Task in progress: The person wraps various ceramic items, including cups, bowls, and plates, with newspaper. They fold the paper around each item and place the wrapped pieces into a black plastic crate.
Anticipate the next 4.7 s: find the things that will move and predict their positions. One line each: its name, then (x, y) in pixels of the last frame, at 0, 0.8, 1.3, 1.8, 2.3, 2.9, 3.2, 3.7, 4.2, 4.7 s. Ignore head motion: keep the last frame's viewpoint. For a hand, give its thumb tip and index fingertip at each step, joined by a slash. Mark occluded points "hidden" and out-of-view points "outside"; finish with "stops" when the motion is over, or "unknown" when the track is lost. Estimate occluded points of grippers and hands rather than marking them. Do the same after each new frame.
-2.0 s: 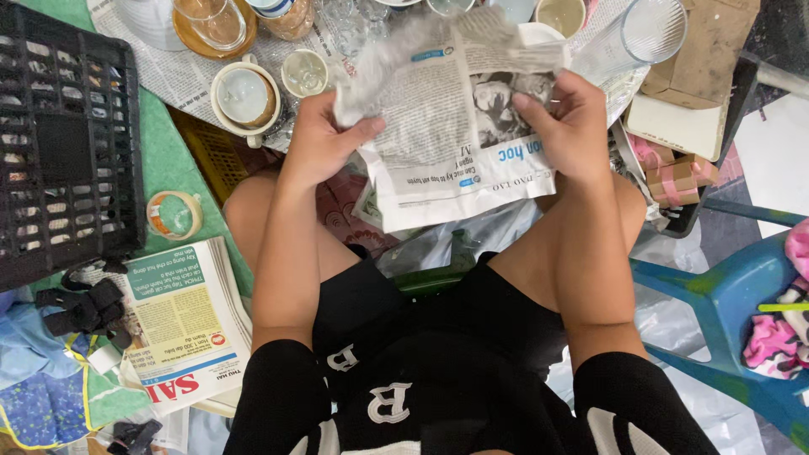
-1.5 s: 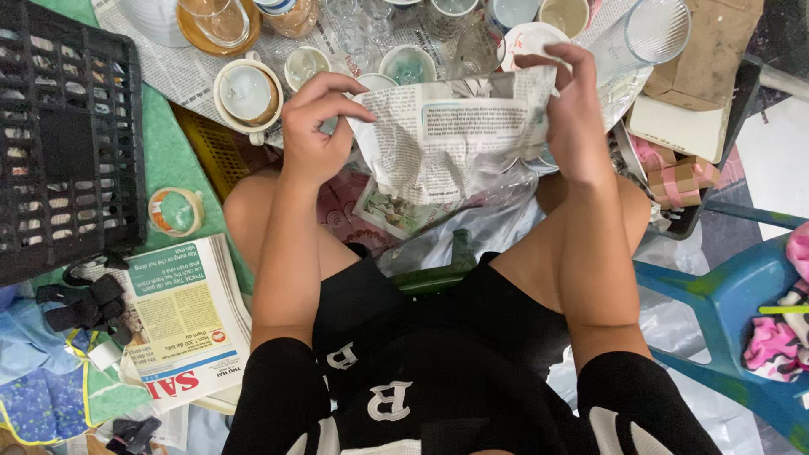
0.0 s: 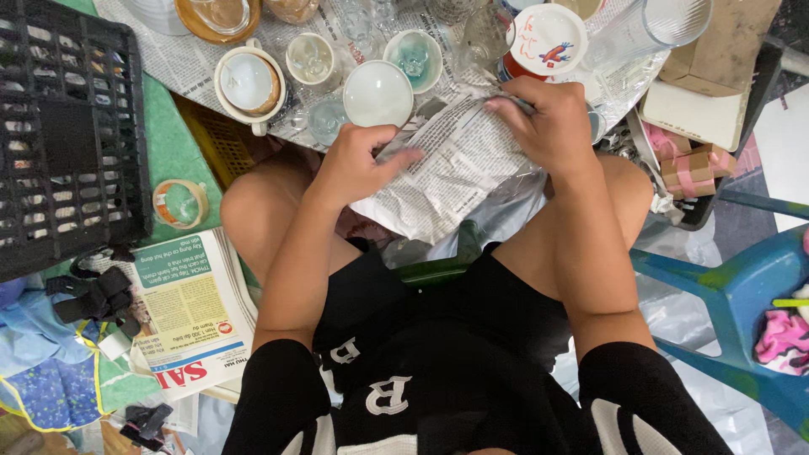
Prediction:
newspaper sheet with black-and-white photo: (445, 162) (421, 104) (423, 139) (430, 129) (435, 164) (432, 111) (437, 131) (436, 126) (435, 150) (425, 127)
left hand: (420, 158)/(382, 153) (376, 101)/(375, 107) (390, 127)/(393, 112) (389, 135)/(397, 93) (414, 137)/(410, 131) (401, 116)/(402, 103) (382, 127)/(405, 124) (398, 141)/(410, 111) (413, 145)/(425, 132) (403, 127)/(406, 101)
right hand: (486, 107)/(503, 97) (455, 117)/(452, 116) (485, 94)/(469, 76) (454, 119)/(462, 73) (461, 111)/(465, 101) (459, 113)/(455, 87) (487, 110)/(466, 115) (452, 122)/(454, 98) (451, 145)/(442, 105) (433, 130)/(433, 96)

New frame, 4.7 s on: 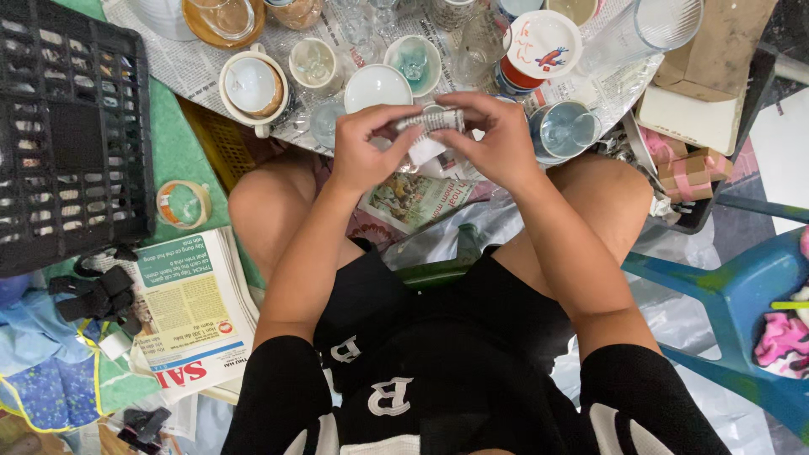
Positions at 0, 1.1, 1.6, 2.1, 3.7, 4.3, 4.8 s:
newspaper sheet with blue headlines: hidden outside outside hidden outside (426, 105) (383, 86)
right hand: (437, 133)/(439, 101) (319, 231)/(305, 228) (341, 237)/(333, 236) (389, 204)/(375, 192) outside (442, 121)/(462, 88) (441, 153)/(443, 141)

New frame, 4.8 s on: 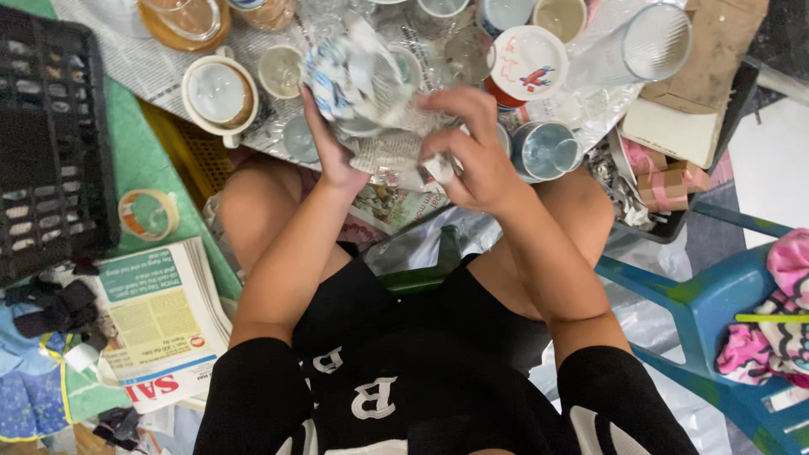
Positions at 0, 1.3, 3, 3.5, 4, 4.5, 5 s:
newspaper sheet with blue headlines: (364, 95) (359, 117) (366, 87) (414, 90) (386, 90) (431, 158) (418, 103)
tan ceramic cup with white interior: hidden (466, 152) hidden hidden (507, 19) stops
left hand: (307, 98)/(357, 69) (286, 70)/(329, 49) (319, 91)/(347, 71) (367, 141)/(321, 57) (336, 88)/(325, 61) (390, 130)/(393, 123) (363, 99)/(363, 89)
right hand: (422, 162)/(424, 151) (504, 165)/(504, 148) unknown

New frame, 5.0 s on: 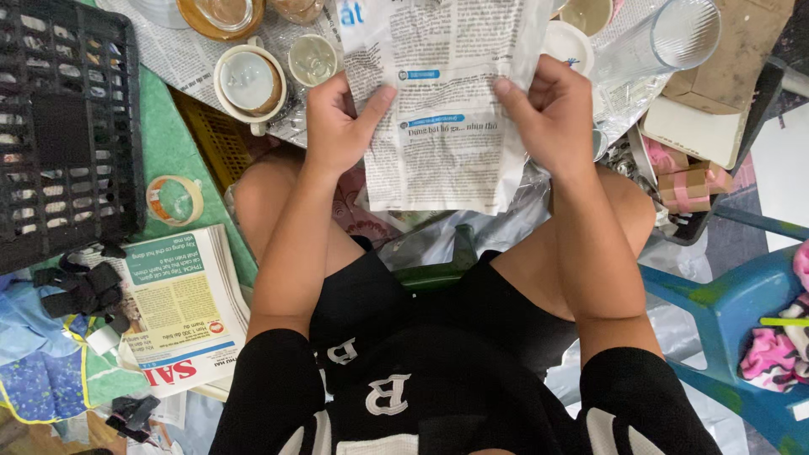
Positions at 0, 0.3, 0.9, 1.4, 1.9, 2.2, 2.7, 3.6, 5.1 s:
newspaper sheet with blue headlines: (442, 95) (453, 138) (435, 133) (455, 132) (450, 156) (451, 105) (440, 127) (427, 128) (440, 125)
left hand: (386, 90)/(386, 80) (356, 105)/(382, 95) (368, 106)/(359, 65) (411, 129)/(401, 118) (435, 176)/(434, 133) (424, 122)/(423, 114) (391, 105)/(390, 100) (404, 107)/(405, 98) (392, 128)/(408, 125)
right hand: (499, 89)/(499, 70) (527, 78)/(519, 68) (487, 117)/(508, 73) (503, 89)/(510, 81) (490, 112)/(484, 92) (500, 104)/(558, 28) (488, 97)/(473, 81) (455, 128)/(464, 94) (455, 106)/(446, 80)

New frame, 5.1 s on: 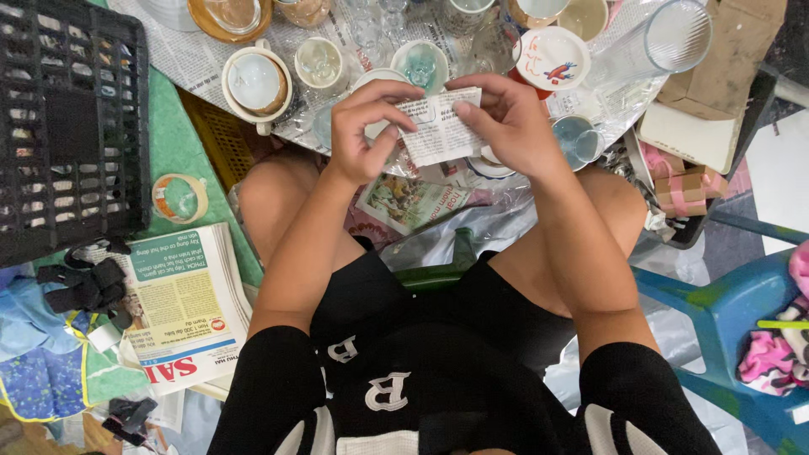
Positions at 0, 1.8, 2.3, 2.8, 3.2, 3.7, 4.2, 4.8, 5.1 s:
newspaper sheet with red masthead: hidden hidden hidden hidden hidden outside outside (416, 105) (447, 84)
small white dish with blue rim: hidden hidden hidden hidden hidden hidden hidden (431, 161) (430, 139)
right hand: (455, 108)/(446, 83) (386, 256)/(369, 237) (452, 193)/(438, 169) outside outside outside outside (460, 123)/(447, 137) (493, 98)/(481, 124)

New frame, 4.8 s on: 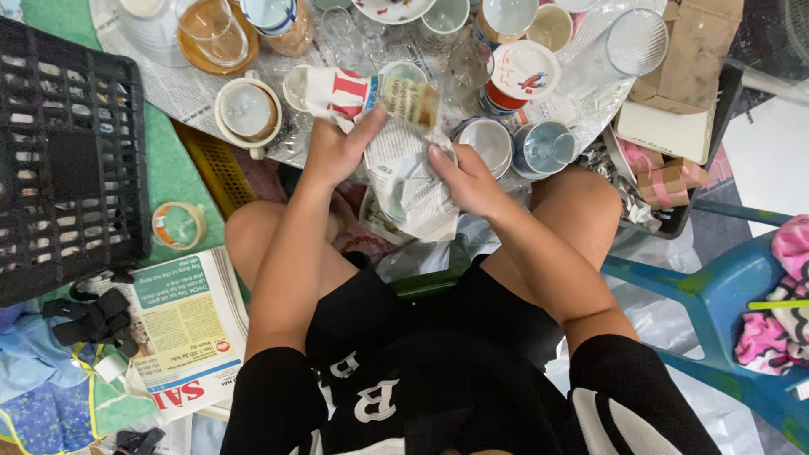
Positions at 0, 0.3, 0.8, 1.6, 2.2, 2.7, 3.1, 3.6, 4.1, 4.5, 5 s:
newspaper sheet with red masthead: (394, 142) (422, 121) (455, 114) (514, 108) (414, 123) (414, 140) (401, 137) (411, 148) (426, 163) (435, 147) (437, 147)
small white dish with blue rim: (411, 190) (411, 169) (429, 134) (366, 128) hidden hidden hidden (362, 105) stops
left hand: (382, 113)/(374, 97) (380, 126)/(338, 103) (408, 143)/(399, 136) (341, 117)/(333, 119) (375, 126)/(368, 111) (354, 136)/(358, 109) (338, 106)/(337, 91) (352, 128)/(346, 95) (336, 151)/(352, 147) (346, 144)/(369, 119) (381, 147)/(381, 134)
right hand: (435, 154)/(426, 166) (463, 130)/(456, 152) (494, 123)/(478, 138) (554, 102)/(529, 87) (449, 161)/(461, 117) (434, 150)/(474, 93) (456, 146)/(454, 120) (477, 114)/(481, 103) (483, 120)/(481, 129) (506, 110)/(500, 113) (511, 115)/(503, 98)

